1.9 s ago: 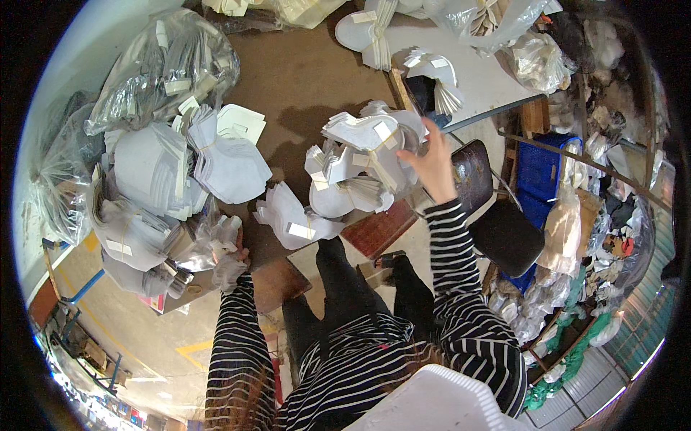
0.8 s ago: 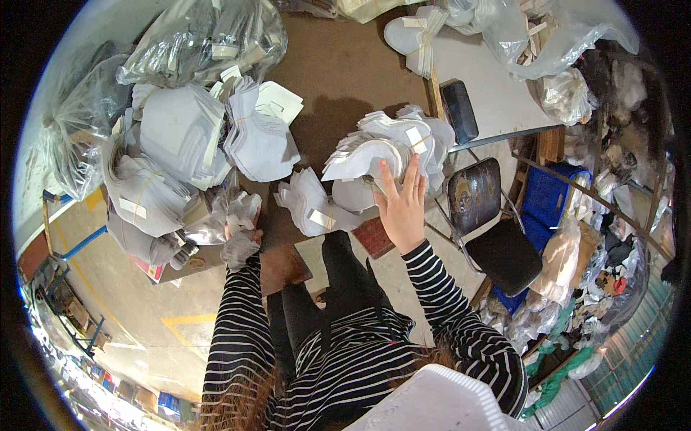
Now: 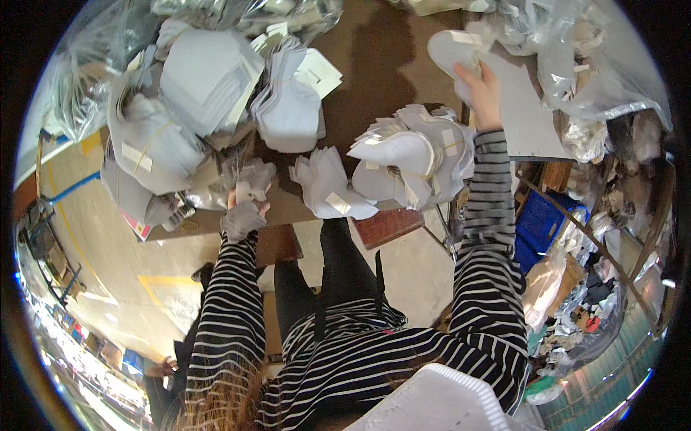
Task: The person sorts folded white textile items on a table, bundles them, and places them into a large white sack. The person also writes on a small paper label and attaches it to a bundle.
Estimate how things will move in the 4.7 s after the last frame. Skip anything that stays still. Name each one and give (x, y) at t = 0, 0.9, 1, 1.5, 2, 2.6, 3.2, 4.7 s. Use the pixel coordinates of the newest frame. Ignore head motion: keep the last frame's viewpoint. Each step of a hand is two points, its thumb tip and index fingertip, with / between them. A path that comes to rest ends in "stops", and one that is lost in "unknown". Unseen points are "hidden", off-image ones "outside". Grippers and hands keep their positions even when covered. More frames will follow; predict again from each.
small banded grey fabric bundle: (254, 181) (262, 218) (256, 246) (224, 343) (227, 345) (249, 363) (211, 338) (183, 180)
small banded grey fabric bundle: (242, 220) (251, 246) (248, 269) (234, 352) (241, 349) (274, 349) (239, 347) (167, 259)
labelled white fabric bundle: (459, 52) (353, 184) (353, 184) (353, 184) (353, 184) hidden hidden hidden
left hand: (257, 194)/(258, 181) (238, 227)/(257, 223) (233, 256)/(251, 251) (218, 353)/(221, 347) (231, 357)/(228, 348) (245, 369)/(249, 353) (225, 362)/(226, 358) (154, 260)/(158, 250)
right hand: (461, 75)/(474, 63) (390, 249)/(395, 238) (376, 273)/(380, 263) (277, 360)/(266, 357) (268, 368)/(255, 365) (255, 383)/(239, 369) (206, 344)/(206, 340) (185, 186)/(181, 177)

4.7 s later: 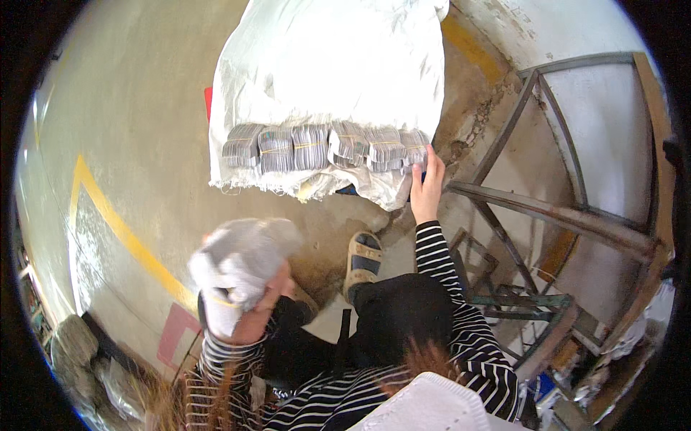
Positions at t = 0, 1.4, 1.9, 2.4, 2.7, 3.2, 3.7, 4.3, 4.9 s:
small banded grey fabric bundle: (240, 269) (408, 114) (407, 115) (393, 109) (410, 108) stops
left hand: (221, 247)/(260, 225) (301, 287)/(298, 259) (302, 282)/(303, 251) (299, 285)/(296, 255) (298, 281)/(295, 253) (302, 285)/(300, 257) (275, 244)/(276, 232) (272, 422)/(278, 397) (370, 412)/(351, 400)
right hand: (418, 164)/(433, 146) (423, 125)/(423, 104) (409, 143)/(418, 98) (394, 119)/(400, 95) (346, 143)/(347, 122) (280, 140)/(278, 121) (266, 191)/(241, 164) outside (504, 430)/(503, 419)

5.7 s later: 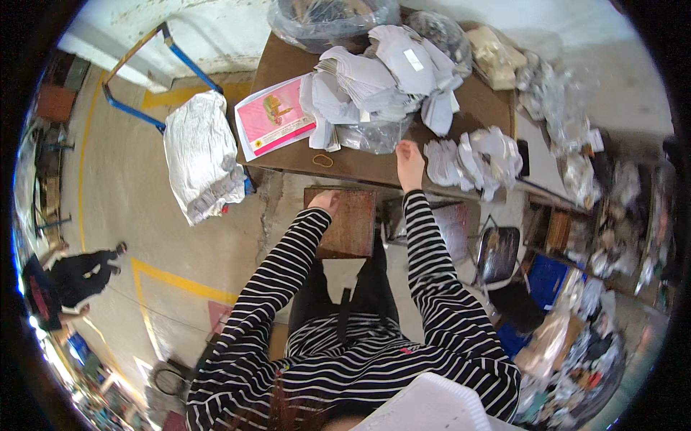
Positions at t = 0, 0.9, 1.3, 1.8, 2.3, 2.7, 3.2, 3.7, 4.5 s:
blue and white pen: hidden hidden (418, 161) (400, 162) (399, 163) (399, 164) (419, 164) (389, 169) (391, 167)
left hand: (338, 201)/(336, 193) (387, 173)/(375, 154) (379, 192)/(375, 169) (382, 195)/(378, 172) (382, 194)/(378, 171) (381, 195)/(378, 171) (381, 193)/(379, 172) (370, 202)/(369, 179) (371, 200)/(371, 178)
right hand: (398, 145)/(402, 142) (452, 272)/(454, 275) (408, 154)/(392, 176) (374, 157)/(387, 162) (376, 156)/(388, 162) (377, 155)/(388, 162) (405, 154)/(401, 165) (364, 164)/(375, 166) (367, 163)/(379, 167)

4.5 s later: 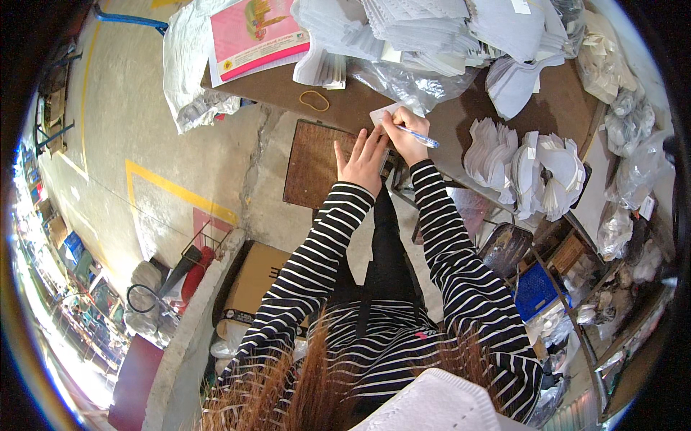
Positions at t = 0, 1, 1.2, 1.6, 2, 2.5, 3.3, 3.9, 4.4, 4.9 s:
labelled white fabric bundle: (526, 172) (526, 172) (526, 172) (526, 172) (526, 172) (526, 172) (492, 179) (419, 189) (416, 193) hidden
labelled white fabric bundle: (498, 156) (498, 156) (498, 156) (498, 156) (498, 156) (498, 156) (498, 156) (493, 152) (455, 178) (384, 189)
small white paper label: (384, 114) (385, 114) (385, 114) (390, 116) (390, 116) (399, 117) stops
blue and white pen: (415, 135) (417, 136) (417, 136) (429, 138) (425, 135) (436, 120) stops
right hand: (383, 114)/(399, 125) (388, 113)/(401, 127) (389, 113)/(402, 127) (399, 110)/(410, 125) (402, 110)/(412, 125) (439, 138)/(461, 121) (481, 220)/(510, 191) (480, 184)/(502, 148) (446, 251)/(480, 202) (472, 174)/(485, 139)

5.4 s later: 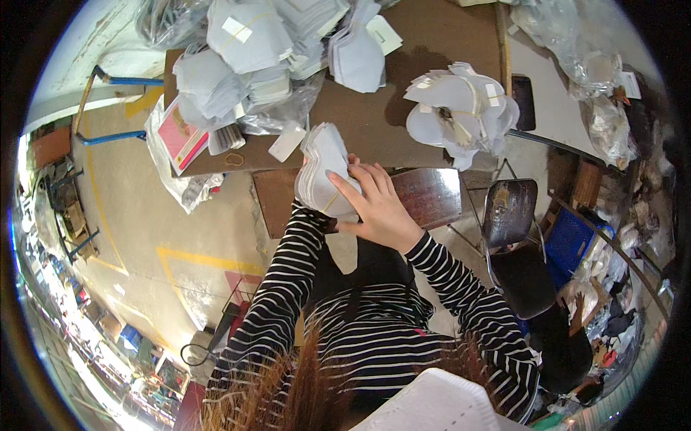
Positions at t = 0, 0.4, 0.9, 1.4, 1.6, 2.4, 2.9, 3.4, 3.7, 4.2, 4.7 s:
thick curved white fabric bundle: (447, 94) (447, 94) (447, 94) (448, 94) (442, 98) (378, 133) (379, 143) (383, 156) (419, 141) (406, 130) (386, 189)
labelled white fabric bundle: (308, 181) (339, 168) hidden hidden hidden hidden hidden hidden hidden hidden hidden
banded white fabric bundle: (327, 170) (358, 159) (343, 138) (362, 135) (362, 135) (362, 135) (362, 135) (362, 135) (346, 141) (343, 143) (352, 134)
left hand: (294, 155)/(340, 148) (319, 125)/(354, 132) (312, 127)/(332, 132) (310, 135)/(296, 130) (359, 143)/(348, 124) (382, 126)/(389, 121) (400, 164)/(395, 145) (390, 165)/(390, 153) (343, 157)/(305, 144) (336, 152)/(322, 140) (354, 148)/(328, 135)
right hand: (347, 224)/(333, 176) (364, 194)/(376, 132) (331, 154)/(365, 121) (456, 109)/(497, 101) (435, 115)/(465, 103) (414, 173)/(420, 164) (442, 159)/(454, 154) (400, 172)/(410, 138) (426, 153)/(438, 138) (416, 139)/(431, 124) (417, 174)/(389, 151)

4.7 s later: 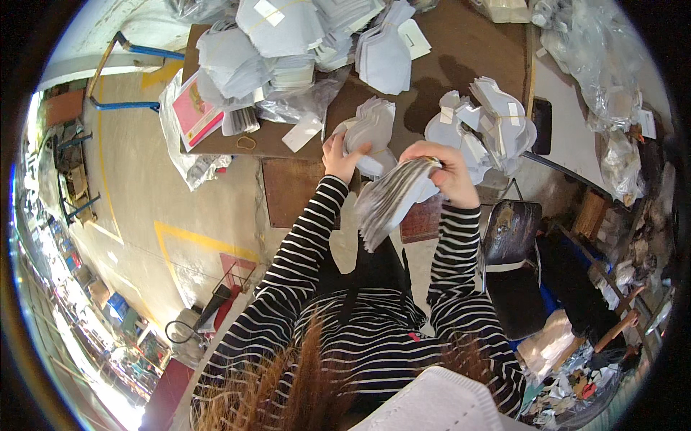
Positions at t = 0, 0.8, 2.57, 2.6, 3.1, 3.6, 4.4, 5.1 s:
thick curved white fabric bundle: (397, 194) (372, 148) (364, 151) (363, 151) (368, 134) (365, 183) (339, 219) (257, 265)
banded white fabric bundle: (368, 134) (359, 128) (335, 156) (335, 155) hidden hidden (282, 223) (227, 276)
labelled white fabric bundle: (452, 127) (452, 127) (441, 124) (438, 126) (337, 147) (343, 148) (335, 229) (249, 278)
left hand: (368, 148)/(343, 131) (360, 153)/(349, 135) (317, 140)/(327, 133) (316, 140)/(327, 133) (300, 137)/(328, 130) (320, 126)/(345, 127) (266, 228)/(261, 218) (218, 283)/(226, 276)
right hand: (430, 182)/(405, 155) (360, 157)/(398, 134) (437, 150)/(448, 119) (434, 149)/(447, 118) (342, 195)/(342, 158) (382, 108)/(364, 118) (319, 178)/(312, 181) (223, 232)/(231, 233)

